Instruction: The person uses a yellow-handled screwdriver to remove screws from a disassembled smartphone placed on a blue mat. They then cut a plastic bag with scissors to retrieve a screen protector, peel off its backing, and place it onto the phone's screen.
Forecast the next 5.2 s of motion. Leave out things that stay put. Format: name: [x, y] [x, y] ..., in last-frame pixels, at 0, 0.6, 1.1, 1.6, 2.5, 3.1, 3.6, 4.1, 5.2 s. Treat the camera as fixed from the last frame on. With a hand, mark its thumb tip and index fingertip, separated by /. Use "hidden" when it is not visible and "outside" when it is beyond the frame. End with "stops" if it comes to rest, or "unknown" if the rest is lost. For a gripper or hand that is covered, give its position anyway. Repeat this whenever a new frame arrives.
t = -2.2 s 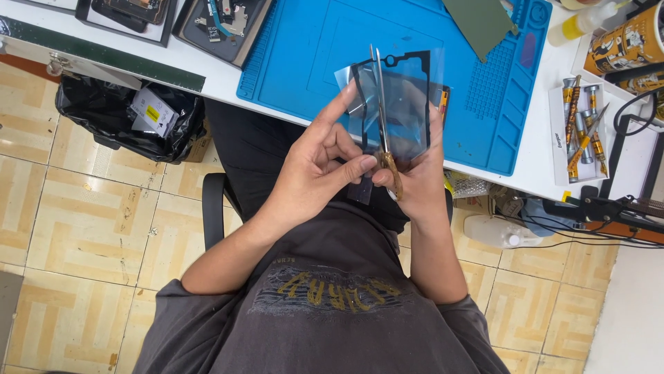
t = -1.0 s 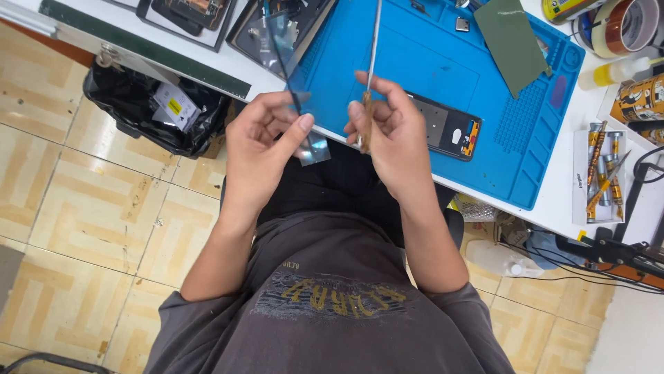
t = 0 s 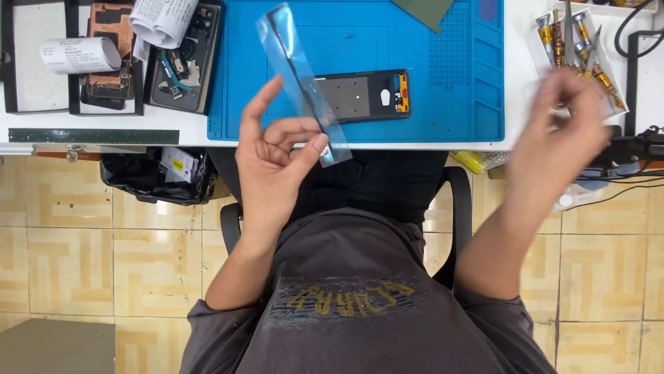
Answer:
brass-handled scissors: [569, 60] [563, 80] stops
black adhesive strip on clear film: [302, 85] [339, 90] [341, 96] [342, 108] [348, 144] [430, 115] [391, 163] [354, 177] [379, 149]
clear peeled backing film: hidden hidden hidden hidden [352, 157] [220, 194] hidden hidden hidden
left hand: [324, 140]/[276, 82] [346, 165]/[333, 123] [345, 169]/[341, 127] [348, 170]/[335, 125] [338, 174]/[325, 140] [218, 227]/[223, 213] [158, 185]/[157, 180] [259, 195]/[269, 197] [362, 153]/[367, 149]
right hand: [554, 78]/[547, 72] [369, 142]/[361, 143] [368, 141]/[361, 144] [361, 148]/[370, 125] [386, 129]/[387, 133] [497, 123]/[493, 109] [452, 150]/[454, 150] [383, 182]/[385, 181] [439, 176]/[445, 157]

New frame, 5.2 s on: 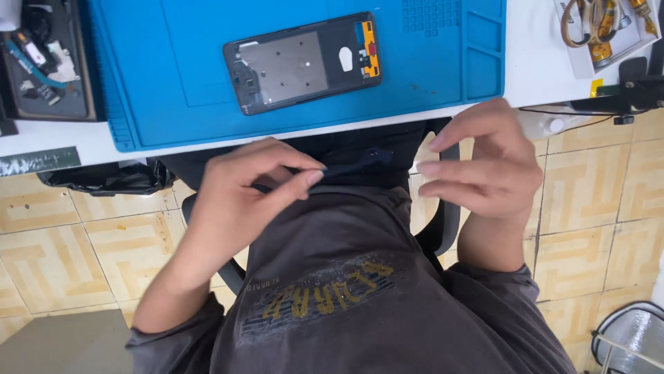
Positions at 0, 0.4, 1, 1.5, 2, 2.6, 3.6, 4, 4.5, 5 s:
black adhesive strip on clear film: [337, 168] [329, 75] [329, 69] [329, 69] [333, 70] [313, 81] [302, 89] [307, 90] [303, 90] [299, 84]
left hand: [316, 177]/[321, 170] [316, 77]/[321, 73] [318, 69]/[320, 67] [317, 73]/[321, 67] [321, 74]/[325, 67] [293, 62]/[303, 61] [241, 106]/[232, 83] [244, 104]/[235, 80] [238, 104]/[227, 80] [248, 103]/[242, 80]
right hand: [422, 191]/[428, 169] [430, 82]/[428, 69] [415, 27]/[404, 21] [415, 53]/[406, 43] [415, 56]/[406, 46] [365, 58]/[361, 50] [364, 69]/[370, 33] [370, 71]/[372, 35] [374, 71]/[375, 35] [361, 59]/[366, 23]

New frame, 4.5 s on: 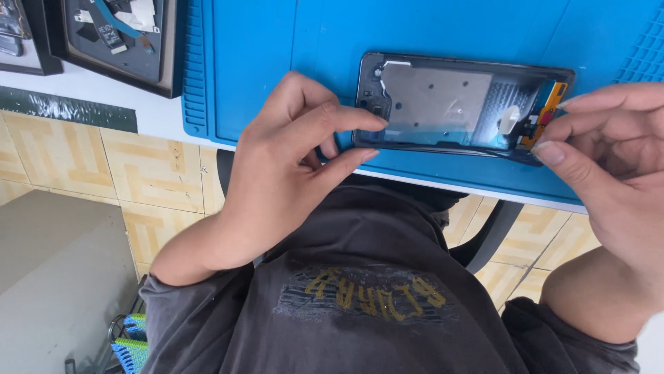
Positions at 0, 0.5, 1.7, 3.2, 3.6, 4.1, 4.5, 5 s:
black adhesive strip on clear film: [451, 149] [462, 156] [578, 191] [509, 144] [529, 139] [508, 142] stops
left hand: [370, 149]/[377, 126] [385, 155]/[395, 131] [525, 190]/[542, 168] [489, 141]/[523, 125] [520, 125]/[543, 122] [501, 135]/[531, 125] [504, 137]/[532, 126] [506, 138]/[533, 126]
right hand: [539, 142]/[570, 101] [552, 144]/[592, 104] [634, 170]/outside [575, 189]/[573, 182] [568, 188]/[564, 177] [564, 182]/[561, 175] [568, 180]/[563, 173] [568, 178]/[564, 171]

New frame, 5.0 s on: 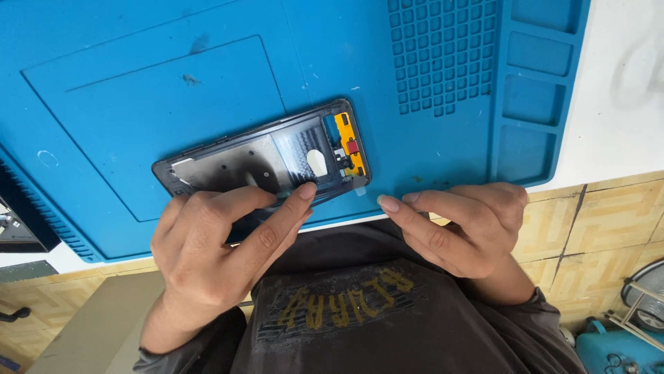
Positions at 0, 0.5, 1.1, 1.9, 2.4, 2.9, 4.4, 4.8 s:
black adhesive strip on clear film: [297, 209] [299, 210] [310, 264] [314, 275] [315, 274] [300, 250] [90, 217] [90, 217]
disassembled smartphone: [262, 163] [262, 163] [262, 163] [262, 163] [262, 163] [262, 163] [262, 163] [276, 166]
left hand: [305, 197]/[307, 189] [305, 198]/[308, 189] [298, 250]/[302, 250] [302, 262]/[307, 262] [306, 264]/[308, 264] [285, 258]/[287, 261] [193, 245]/[143, 220] [304, 281]/[276, 247]
right hand: [397, 204]/[386, 202] [399, 206]/[388, 202] [389, 233]/[380, 226] [381, 251]/[379, 248] [379, 242]/[383, 253] [454, 270]/[444, 263] outside outside

